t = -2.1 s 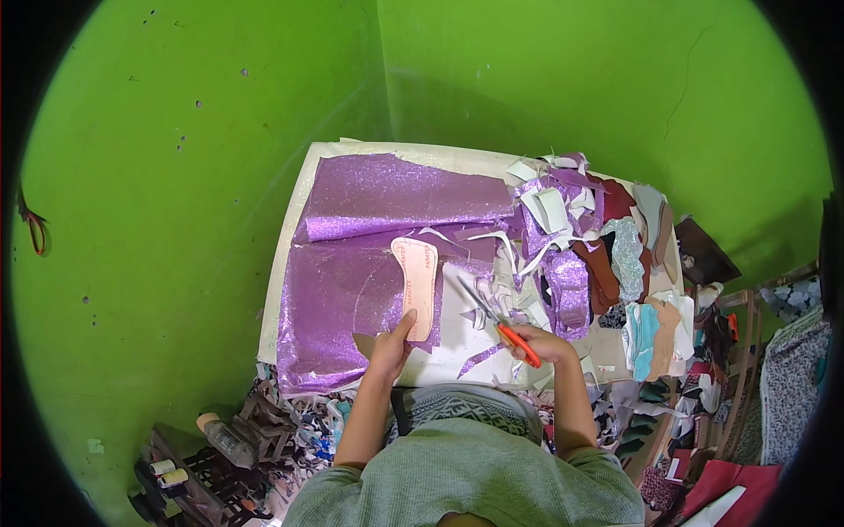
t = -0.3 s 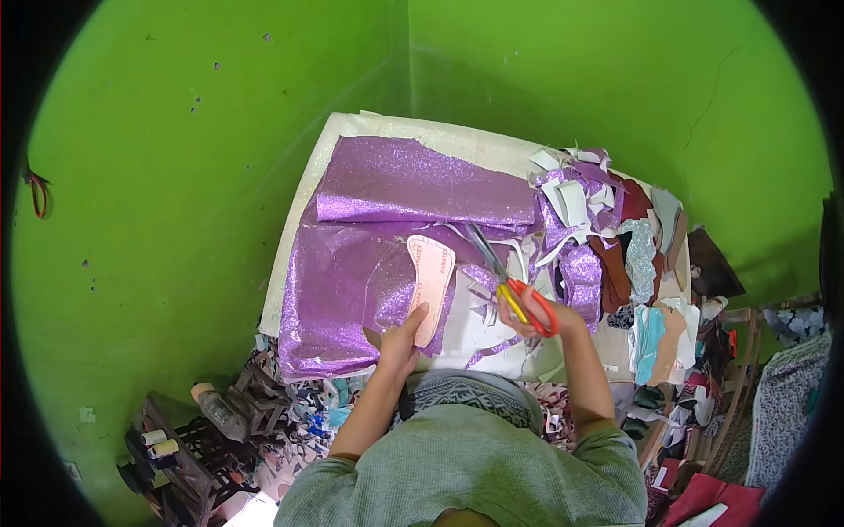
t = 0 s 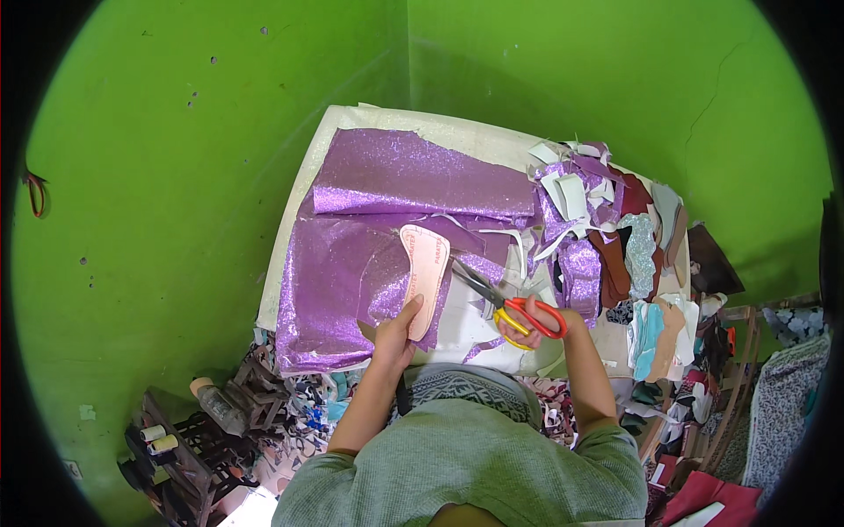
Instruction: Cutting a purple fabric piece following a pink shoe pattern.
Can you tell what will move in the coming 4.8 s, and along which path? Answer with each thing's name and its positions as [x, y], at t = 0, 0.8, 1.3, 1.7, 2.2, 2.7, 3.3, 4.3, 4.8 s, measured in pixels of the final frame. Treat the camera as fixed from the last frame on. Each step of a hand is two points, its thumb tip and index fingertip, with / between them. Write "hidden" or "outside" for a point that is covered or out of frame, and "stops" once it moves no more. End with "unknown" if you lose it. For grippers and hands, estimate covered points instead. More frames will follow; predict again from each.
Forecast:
pink shoe pattern: [426, 278] [428, 287] [424, 291] [425, 293] [422, 293] [423, 299] stops
red and yellow scissors: [504, 303] [493, 276] [493, 279] [487, 274] [479, 273] [475, 272] [470, 269] [449, 264] [454, 264]
left hand: [419, 300]/[423, 297] [421, 311]/[424, 310] [416, 314]/[420, 314] [415, 316]/[418, 317] [416, 316]/[419, 317] [411, 323]/[415, 324] stops
right hand: [526, 292]/[509, 331] [517, 272]/[497, 306] [503, 280]/[511, 307] [502, 264]/[502, 302] [492, 268]/[498, 298] [489, 278]/[486, 294] [489, 280]/[485, 292] [457, 262]/[477, 288] [465, 250]/[477, 285]

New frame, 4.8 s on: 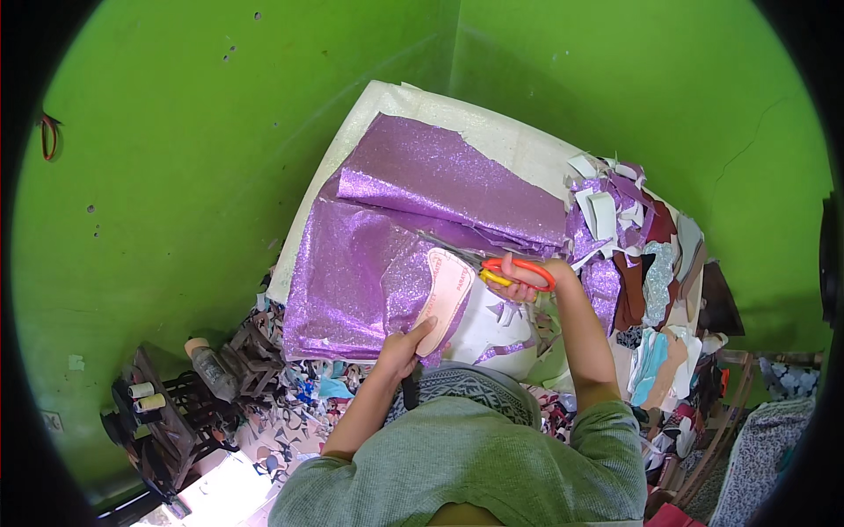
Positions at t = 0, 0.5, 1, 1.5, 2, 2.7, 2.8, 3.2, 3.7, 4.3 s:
pink shoe pattern: [446, 298] [443, 294] [442, 295] [440, 292] [464, 257] [462, 255] [463, 256] [464, 261] [467, 268] [470, 269]
red and yellow scissors: [483, 265] [474, 262] [468, 260] [505, 270] [508, 296] [527, 300] stops
large purple glitter fabric sheet: [389, 246] [385, 247] [384, 248] [384, 249] [395, 247] [396, 255] [394, 257] [395, 254] [408, 252] [400, 244]
left hand: [431, 322]/[434, 322] [429, 320]/[433, 320] [431, 319]/[434, 319] [426, 314]/[431, 315] [460, 282]/[463, 280] [451, 294]/[457, 288] [449, 304]/[455, 300] [436, 311]/[438, 320] [473, 210]/[474, 217] [466, 227]/[467, 233]
right hand: [496, 253]/[500, 289] [484, 256]/[495, 287] [475, 256]/[487, 284] [512, 282]/[518, 295] [510, 312]/[521, 288] [466, 277]/[483, 239] [469, 276]/[484, 236] [473, 279]/[488, 231] [475, 285]/[486, 236] [479, 289]/[494, 241]

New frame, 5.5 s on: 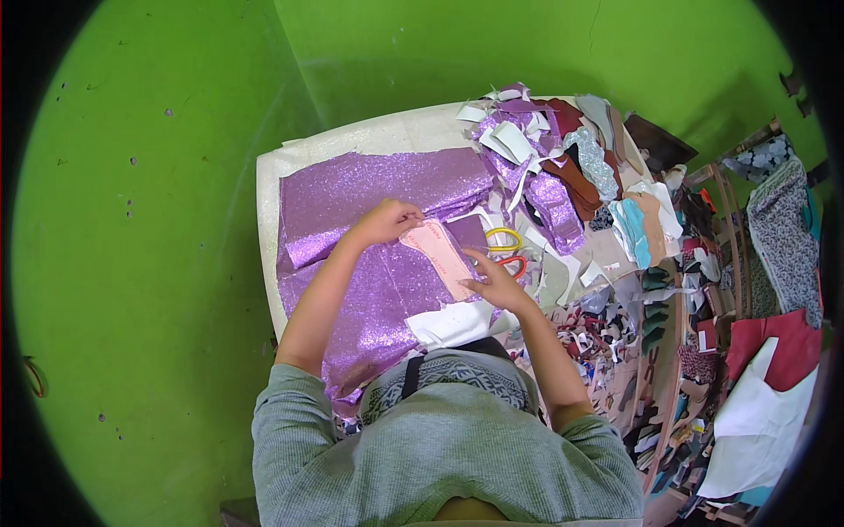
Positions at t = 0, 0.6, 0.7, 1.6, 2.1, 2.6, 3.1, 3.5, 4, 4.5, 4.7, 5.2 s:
pink shoe pattern: [442, 257] [448, 242] [448, 241] [454, 233] [454, 237] [453, 233] [451, 229] [446, 229] stops
red and yellow scissors: [498, 252] [498, 252] [498, 252] [498, 252] [498, 252] [495, 252] [495, 257] [500, 286] [506, 313] [495, 313] [493, 308] [484, 301]
large purple glitter fabric sheet: [373, 270] [377, 264] [377, 263] [382, 252] stops
left hand: [420, 224]/[422, 220] [421, 214]/[422, 209] [426, 217]/[427, 210] [439, 214]/[445, 202] [440, 217]/[446, 206] [437, 212]/[440, 200] [433, 206]/[436, 190] [429, 203]/[432, 187] stops
right hand: [463, 282]/[464, 252] [472, 268]/[476, 250] [474, 266]/[479, 247] [481, 268]/[483, 253] [481, 272]/[482, 260] [504, 263]/[504, 243] [508, 266]/[501, 246] [524, 301]/[522, 283] [518, 329]/[509, 307] [500, 335]/[495, 313] [495, 339]/[496, 311] [481, 324]/[484, 302]

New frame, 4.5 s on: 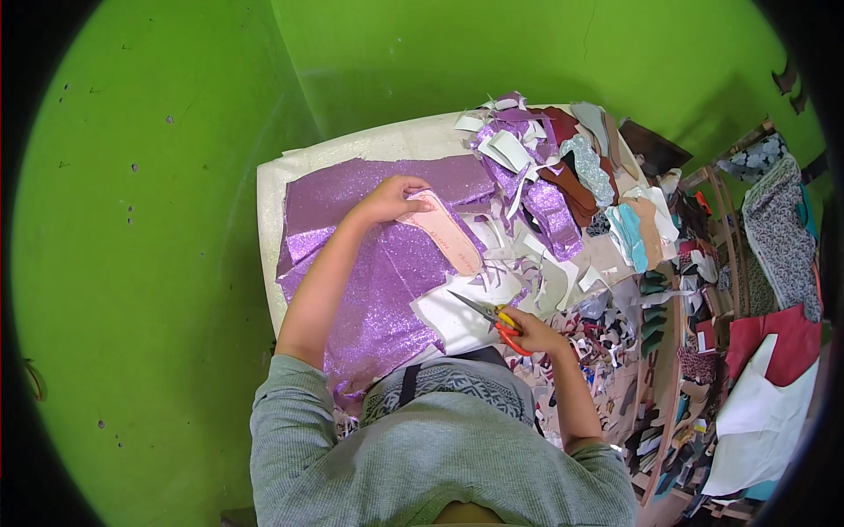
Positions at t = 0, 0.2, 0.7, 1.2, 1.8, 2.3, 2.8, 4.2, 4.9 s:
red and yellow scissors: [494, 319] [493, 315] [484, 307] [480, 302] [487, 303] [487, 301] [488, 298] [465, 288] [459, 281]
right hand: [500, 341]/[495, 319] [496, 344]/[496, 318] [482, 330]/[483, 309] [479, 325]/[485, 317] [485, 323]/[494, 315] [486, 322]/[500, 322] [488, 320]/[500, 318] [462, 311]/[469, 305] [456, 304]/[473, 296]

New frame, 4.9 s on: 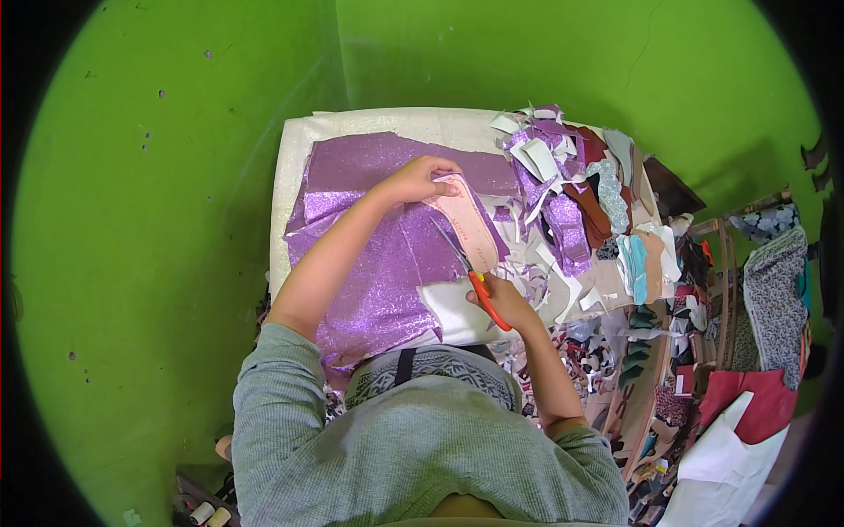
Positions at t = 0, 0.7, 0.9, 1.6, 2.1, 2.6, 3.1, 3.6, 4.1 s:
red and yellow scissors: [472, 274] [466, 269] [467, 267] [461, 263] [462, 257] [467, 260] [467, 249] [463, 246] [462, 241]
right hand: [465, 296]/[481, 291] [459, 288]/[467, 289] [459, 289]/[466, 287] [455, 287]/[461, 278] [456, 280]/[464, 265] [464, 275]/[477, 250] [452, 276]/[481, 242] [451, 271]/[483, 242] [456, 267]/[472, 239]

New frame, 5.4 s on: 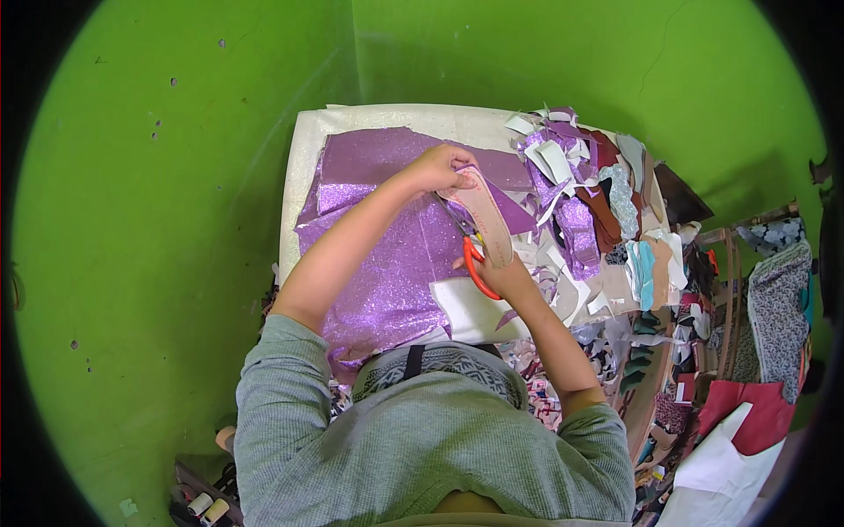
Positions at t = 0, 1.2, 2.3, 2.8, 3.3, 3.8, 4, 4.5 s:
pink shoe pattern: [487, 216] [472, 202] [513, 206] [514, 231] [513, 233] [505, 233] [503, 224] [469, 215]
red and yellow scissors: [471, 241] [476, 264] [522, 284] stops
small purple glitter fabric piece: hidden [461, 210] [501, 214] [504, 241] [504, 243] [496, 244] [492, 231] [459, 225]
left hand: [472, 185]/[476, 177] [454, 181]/[450, 168] [503, 188]/[493, 173] [488, 209]/[494, 203] [475, 213]/[486, 203] [479, 214]/[477, 203] [499, 227]/[490, 217] [484, 224]/[469, 223]
right hand: [458, 262]/[467, 245] [473, 276]/[488, 260] [524, 232]/[515, 227] [533, 253]/[531, 228] [534, 260]/[530, 220] [527, 257]/[525, 222] [525, 251]/[525, 217] [522, 251]/[516, 239]

